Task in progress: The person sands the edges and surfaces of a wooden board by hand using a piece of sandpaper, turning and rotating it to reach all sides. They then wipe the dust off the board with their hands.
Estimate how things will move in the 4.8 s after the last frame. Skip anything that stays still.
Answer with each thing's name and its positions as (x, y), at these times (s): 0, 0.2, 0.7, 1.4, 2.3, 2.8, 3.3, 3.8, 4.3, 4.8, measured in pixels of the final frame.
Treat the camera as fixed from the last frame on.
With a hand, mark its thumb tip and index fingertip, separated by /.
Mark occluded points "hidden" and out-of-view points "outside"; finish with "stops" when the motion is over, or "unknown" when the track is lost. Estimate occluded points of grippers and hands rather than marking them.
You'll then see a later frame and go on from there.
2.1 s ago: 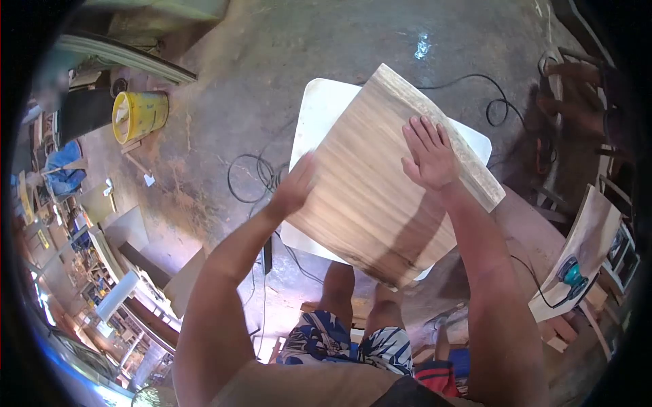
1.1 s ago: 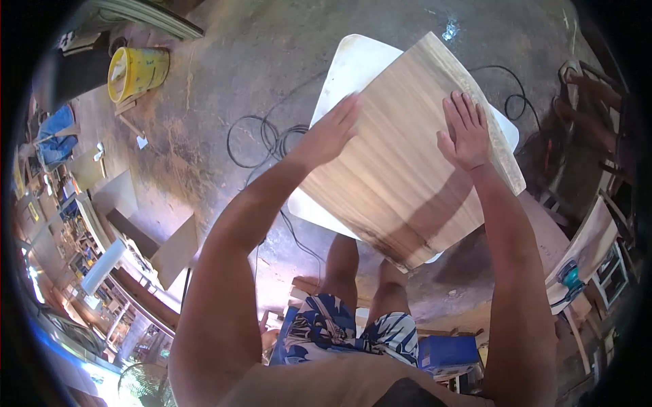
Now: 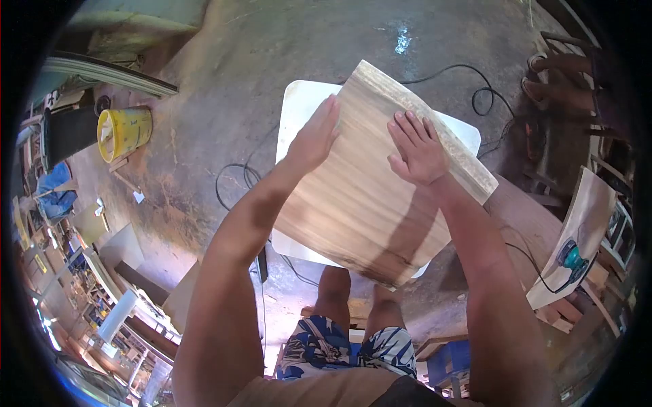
wooden board: (375, 176) (375, 176) (375, 176) (375, 176) (395, 177) (345, 201) (332, 205) stops
folded sandpaper disc: (328, 118) (356, 80) (282, 197) (289, 190) (249, 203) (253, 214) (252, 216) (253, 216) (255, 215) (261, 213)
left hand: (341, 129)/(340, 101) (361, 95)/(361, 68) (289, 207)/(285, 184) (296, 200)/(291, 176) (243, 207)/(245, 195) (251, 214)/(250, 204) (252, 217)/(249, 206) (254, 221)/(250, 206) (256, 227)/(249, 205) (262, 223)/(255, 202)
right hand: (396, 156)/(393, 124) (395, 156)/(393, 124) (394, 158)/(390, 124) (396, 152)/(390, 122) (480, 198)/(478, 195) (340, 171)/(349, 141) (312, 157)/(318, 126) unknown

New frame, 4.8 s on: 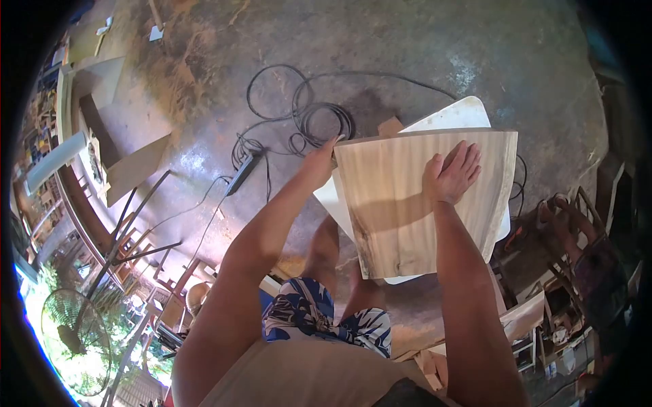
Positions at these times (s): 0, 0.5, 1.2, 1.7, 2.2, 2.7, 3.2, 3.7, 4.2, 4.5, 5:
folded sandpaper disc: (335, 150) (335, 150) (335, 151) (336, 148) (335, 150) (337, 148) (329, 154) (319, 137) (330, 144) (334, 143) (420, 139)
left hand: (329, 161)/(335, 135) (323, 164)/(336, 138) (325, 162)/(336, 137) (329, 159)/(338, 134) (327, 162)/(335, 137) (326, 160)/(337, 136) (327, 156)/(330, 135) (306, 138)/(322, 133) (322, 148)/(326, 152) (327, 147)/(327, 149) (413, 139)/(414, 139)

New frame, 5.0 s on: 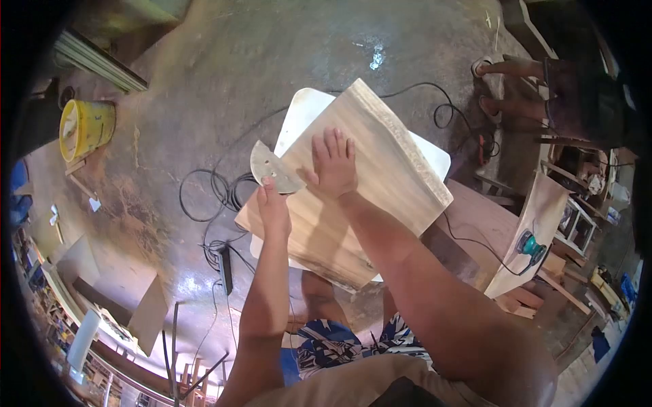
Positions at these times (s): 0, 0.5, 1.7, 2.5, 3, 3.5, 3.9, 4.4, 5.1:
folded sandpaper disc: (272, 169) (390, 140) (355, 81) (345, 86) (346, 84) (342, 88) (344, 89) (347, 84) (346, 84)
left hand: (260, 177)/(273, 171) (371, 146)/(376, 151) (326, 133)/(304, 120) (329, 134)/(306, 121) unknown
right hand: (306, 168)/(317, 136) (400, 148)/(384, 137) (371, 84)/(349, 82) (360, 87)/(343, 85) (362, 87)/(344, 81) (358, 92)/(340, 86) (360, 95)/(342, 88) (362, 85)/(344, 81) (364, 87)/(346, 80)

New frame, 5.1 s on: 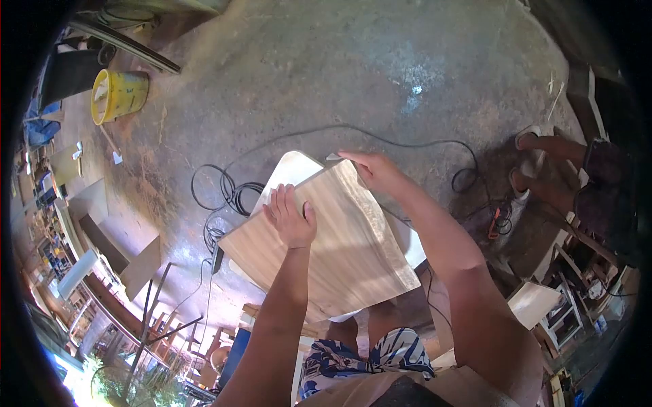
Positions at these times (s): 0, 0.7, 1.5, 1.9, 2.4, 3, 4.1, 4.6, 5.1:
folded sandpaper disc: (338, 158) (401, 177) (418, 285) (420, 287) (422, 278) (420, 278) (421, 273) (389, 273) (408, 302)
left hand: (308, 201)/(289, 185) (307, 202)/(289, 185) (361, 167)/(357, 148) (408, 276)/(416, 258) (411, 276)/(419, 264) (406, 274)/(415, 263) (411, 275)/(417, 261) (409, 273)/(417, 260) (410, 299)/(422, 285)
right hand: (356, 165)/(340, 153) (407, 193)/(403, 172) (418, 290)/(425, 277) (419, 291)/(428, 278) (420, 285)/(428, 274) (419, 284)/(427, 274) (418, 282)/(424, 272) (392, 280)/(391, 271) (412, 303)/(413, 295)

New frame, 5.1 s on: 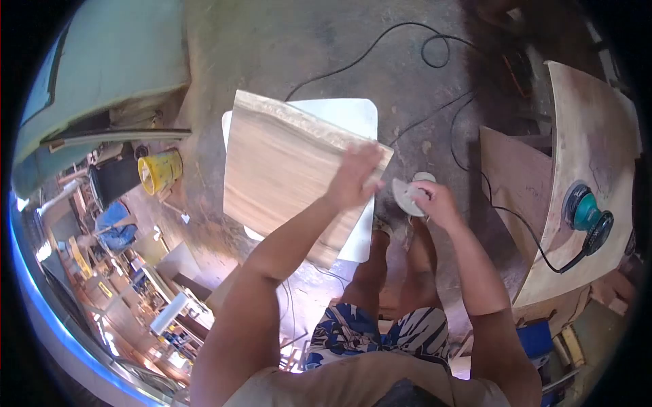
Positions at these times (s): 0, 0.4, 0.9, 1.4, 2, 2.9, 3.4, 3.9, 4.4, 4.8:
folded sandpaper disc: (409, 197) (337, 228) (349, 145) (284, 114) (244, 100) (234, 97) (237, 98) (289, 117) (306, 123) (359, 147)
left hand: (380, 181)/(382, 153) (331, 236)/(343, 232) (291, 160)/(269, 150) (277, 149)/(252, 144) (278, 150)/(256, 145) unknown
right hand: (414, 197)/(411, 185) (339, 245)/(336, 207) (367, 150)/(345, 124) (290, 129)/(279, 105) (251, 108)/(243, 91) (238, 105)/(230, 88) (237, 106)/(233, 88) (293, 128)/(280, 106) (311, 136)/(298, 111) (360, 155)/(346, 129)

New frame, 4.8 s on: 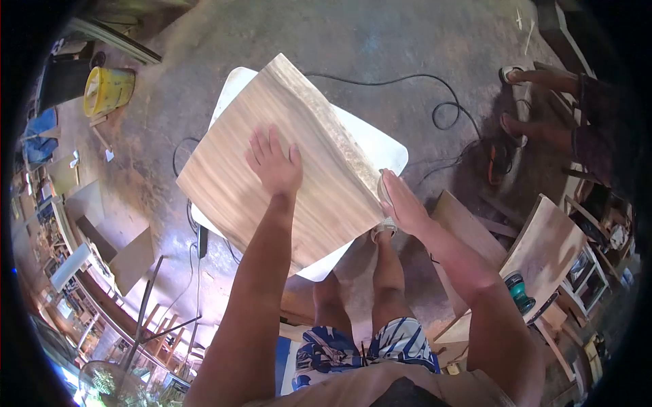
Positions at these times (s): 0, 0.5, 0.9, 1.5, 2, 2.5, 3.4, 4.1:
folded sandpaper disc: (386, 189) (384, 186) (327, 109) (299, 80) (304, 85) (329, 114) (393, 196) (369, 166)
left hand: (293, 144)/(271, 124) (301, 149)/(282, 121) (300, 140)/(280, 114) (298, 142)/(280, 116) unknown
right hand: (382, 196)/(383, 167) (382, 199)/(382, 170) (323, 123)/(325, 93) (294, 88)/(295, 65) (300, 93)/(300, 67) (326, 127)/(328, 99) (392, 210)/(390, 181) (367, 183)/(366, 152)

